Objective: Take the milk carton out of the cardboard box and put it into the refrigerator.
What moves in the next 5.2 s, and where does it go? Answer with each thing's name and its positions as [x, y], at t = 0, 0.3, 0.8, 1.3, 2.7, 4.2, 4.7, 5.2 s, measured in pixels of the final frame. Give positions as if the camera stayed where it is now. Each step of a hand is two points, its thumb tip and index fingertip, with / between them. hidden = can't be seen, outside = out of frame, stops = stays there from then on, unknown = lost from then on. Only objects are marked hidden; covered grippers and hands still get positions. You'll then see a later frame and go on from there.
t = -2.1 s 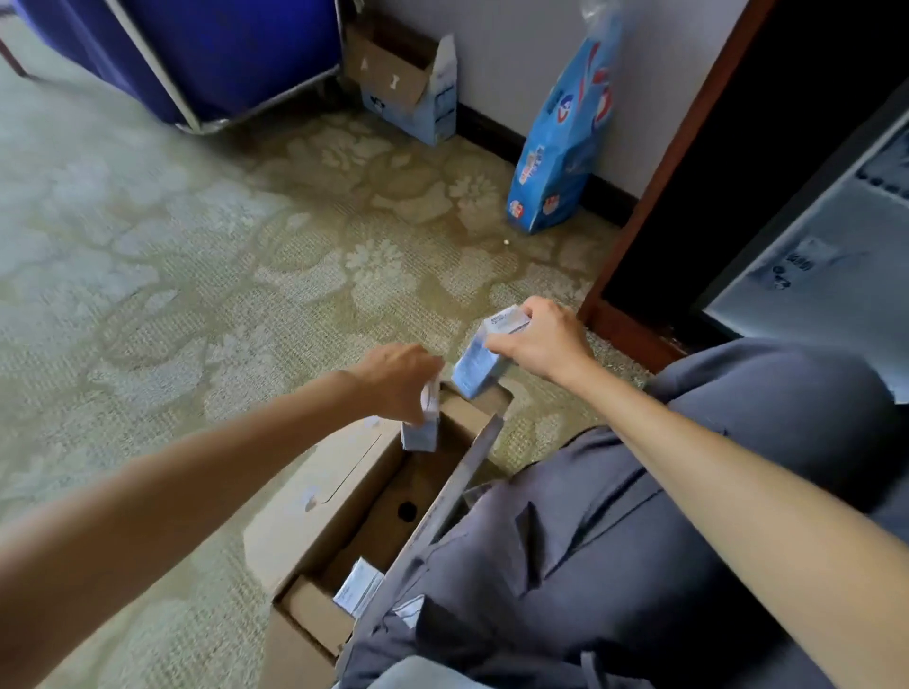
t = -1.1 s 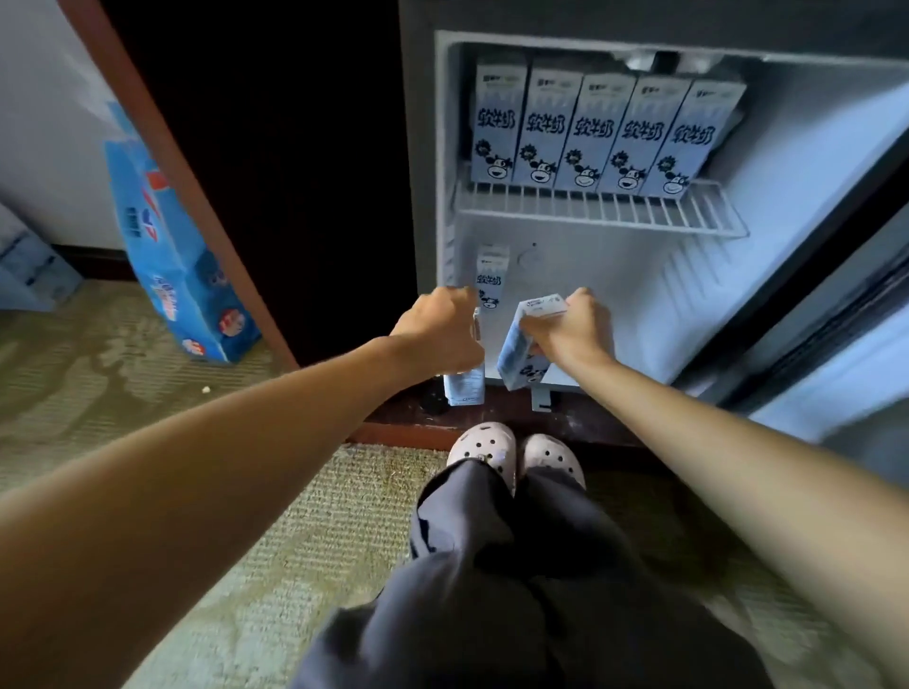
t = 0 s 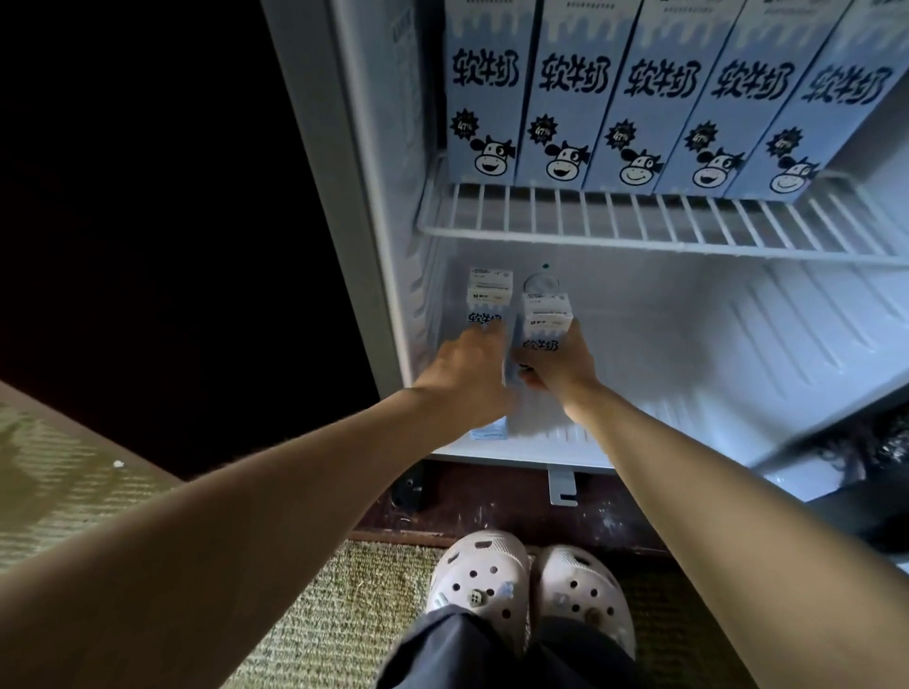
small blue milk carton: [491, 412] [488, 402] [484, 401] [548, 377] [570, 323] hidden hidden hidden
small blue milk carton: [544, 330] [537, 315] [527, 316] stops
left hand: [497, 378]/[500, 342] [489, 365]/[494, 323] [482, 371]/[491, 333] [519, 352]/[557, 338] [509, 343]/[470, 315] unknown
right hand: [511, 354]/[533, 325] [518, 339]/[526, 315] [529, 319]/[524, 305] [522, 418]/[521, 373] [560, 354]/[566, 328] unknown

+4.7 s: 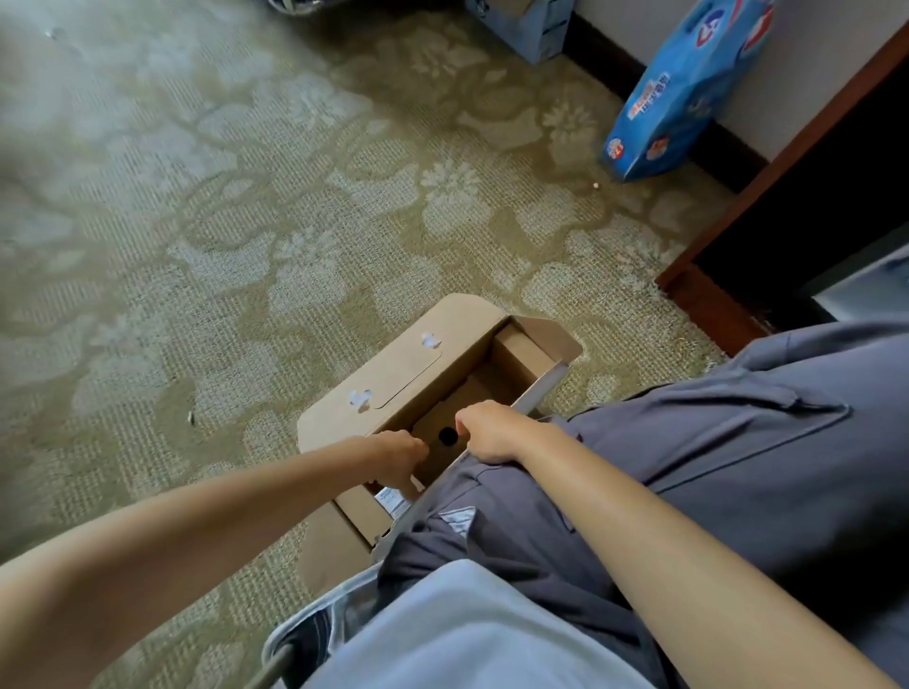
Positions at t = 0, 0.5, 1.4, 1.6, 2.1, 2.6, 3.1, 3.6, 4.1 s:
small blue milk carton: [393, 499] [393, 498] [535, 299] [671, 231] outside outside outside outside outside
left hand: [422, 494]/[417, 461] [414, 494]/[423, 479] [528, 270]/[540, 256] [674, 204]/[678, 188] outside outside outside outside outside
right hand: [468, 442]/[461, 431] [471, 435]/[464, 429] [517, 328]/[545, 298] [619, 265]/[650, 219] outside outside outside outside outside

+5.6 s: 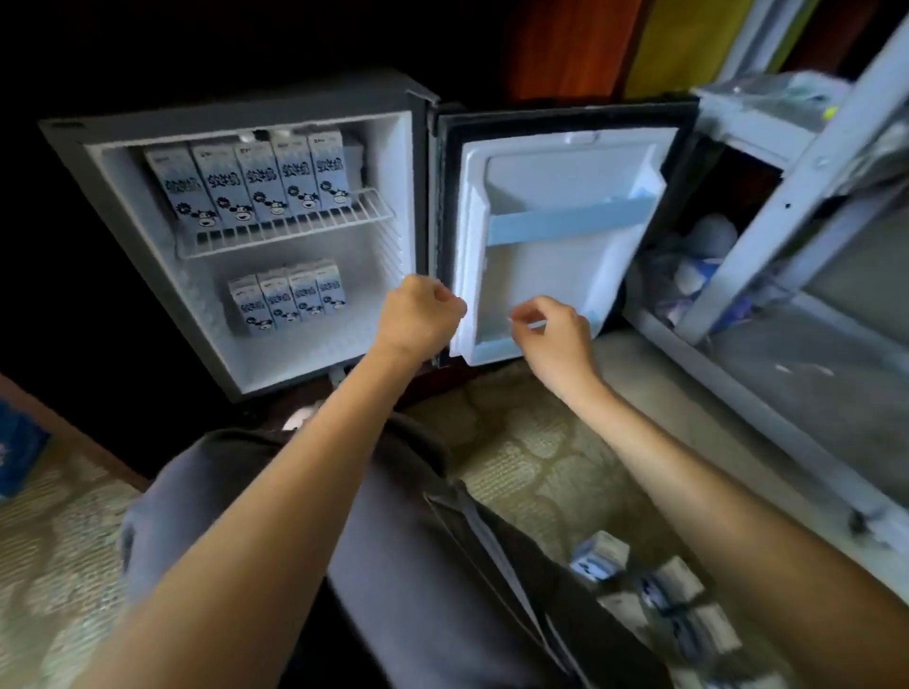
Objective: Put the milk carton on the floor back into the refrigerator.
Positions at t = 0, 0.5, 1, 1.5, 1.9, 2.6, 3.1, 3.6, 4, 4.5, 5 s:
tall blue milk carton: [622, 611] [622, 611] [614, 616] [652, 563] [644, 547] [636, 543] [589, 413] [346, 249] [217, 211] [195, 191] [181, 197]
tall blue milk carton: hidden outside outside outside outside [675, 688] [620, 485] [411, 269] [295, 203] [254, 182] [248, 182]
left hand: [451, 302]/[454, 317] [645, 505]/[637, 517] [617, 552]/[616, 570] [663, 613]/[629, 539] [636, 588]/[618, 537] [634, 579]/[610, 531] [605, 441]/[566, 402] [366, 273]/[337, 254] [245, 223]/[208, 208] [223, 201]/[167, 172] [221, 205]/[168, 203]
right hand: [517, 322]/[509, 317] [649, 556]/[650, 558] [613, 620]/[615, 598] [656, 546]/[652, 542] [670, 527]/[662, 530] [650, 673]/[670, 651] [593, 465]/[619, 446] [402, 270]/[428, 258] [299, 218]/[312, 196] [254, 199]/[269, 177] [239, 178]/[264, 154]

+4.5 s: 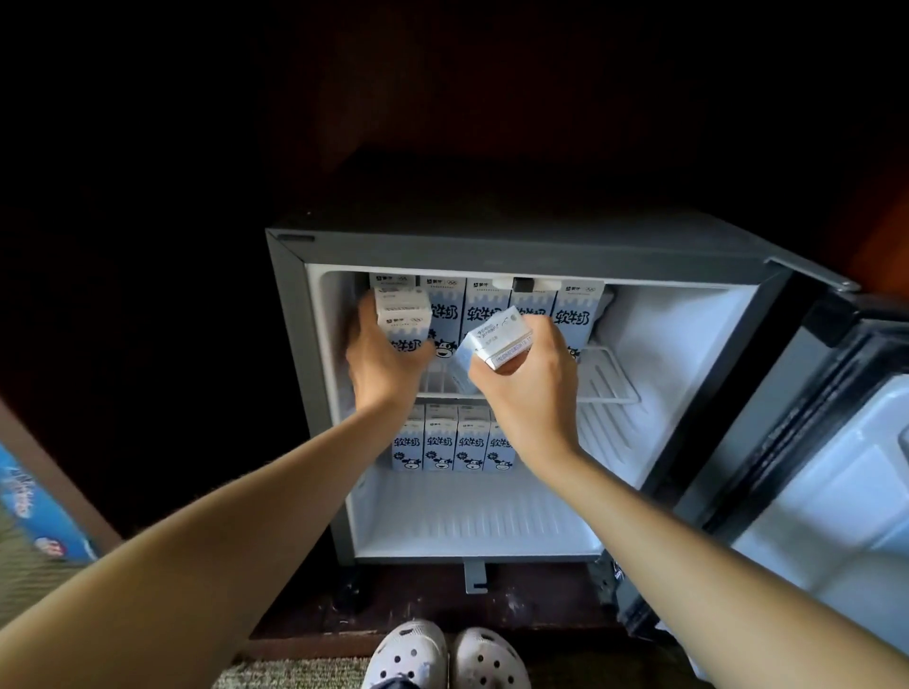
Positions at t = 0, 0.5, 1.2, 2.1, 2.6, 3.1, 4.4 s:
tall blue milk carton: [405, 324] [386, 323] [388, 320] [390, 326] [387, 332] stops
tall blue milk carton: [490, 345] [475, 333] [455, 329] [441, 329] stops
left hand: [432, 342]/[385, 294] [427, 342]/[370, 325] [418, 351]/[366, 324] [395, 378]/[376, 349] [392, 407]/[397, 361] outside outside
right hand: [476, 359]/[505, 333] [464, 322]/[503, 297] [423, 336]/[472, 323] [445, 368]/[451, 379] [485, 406]/[488, 407] outside outside

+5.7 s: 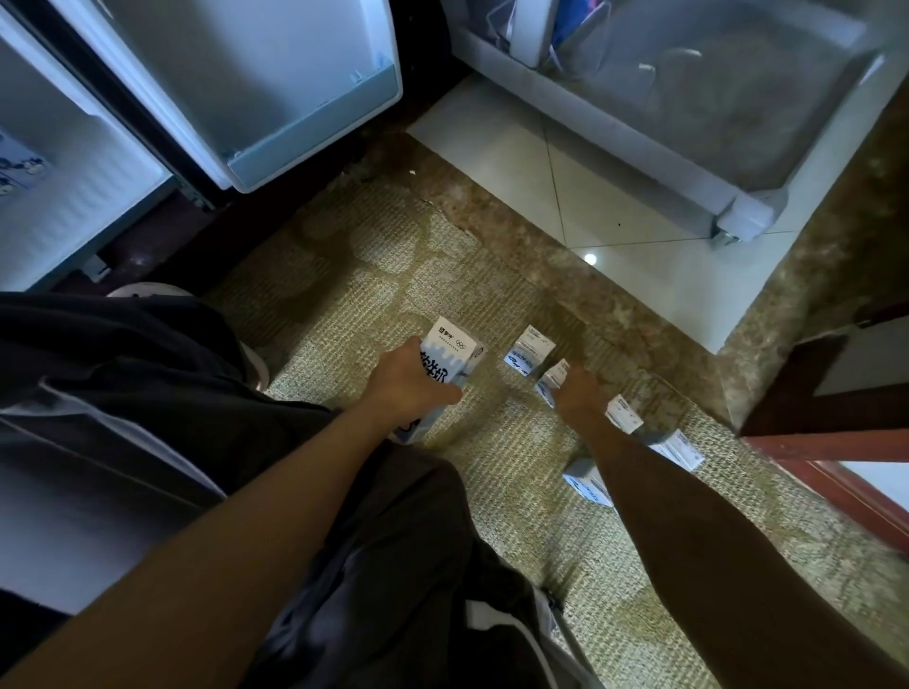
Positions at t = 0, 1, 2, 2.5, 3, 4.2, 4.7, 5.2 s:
tall blue milk carton: [440, 367] outside outside outside outside outside outside outside
tall blue milk carton: [555, 381] [103, 135] outside outside outside outside stops
left hand: [457, 388]/[433, 359] outside outside outside outside outside outside outside
right hand: [548, 392]/[572, 372] [82, 103]/[117, 92] outside outside outside outside outside outside

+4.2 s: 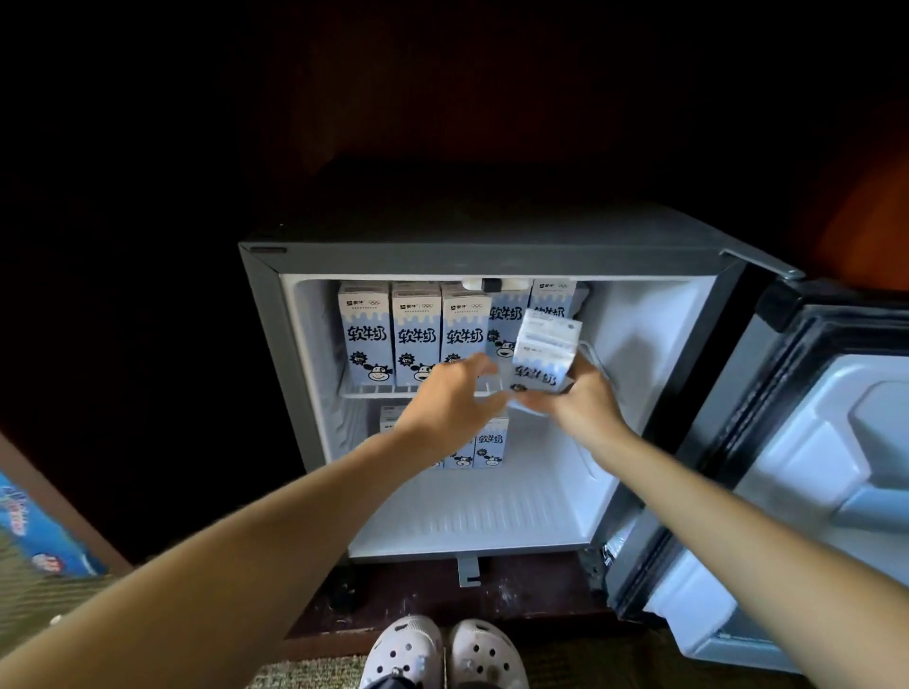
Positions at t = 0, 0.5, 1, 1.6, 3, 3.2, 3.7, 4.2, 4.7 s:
tall blue milk carton: [541, 361] [509, 339] [512, 333] [520, 348] hidden hidden hidden hidden hidden
left hand: [509, 387]/[497, 367] [465, 375]/[475, 377] [458, 370]/[467, 375] [507, 439]/[507, 449] unknown
right hand: [510, 392]/[532, 352] [501, 366]/[507, 331] [515, 375]/[515, 378] [578, 444]/[558, 421] outside outside outside unknown

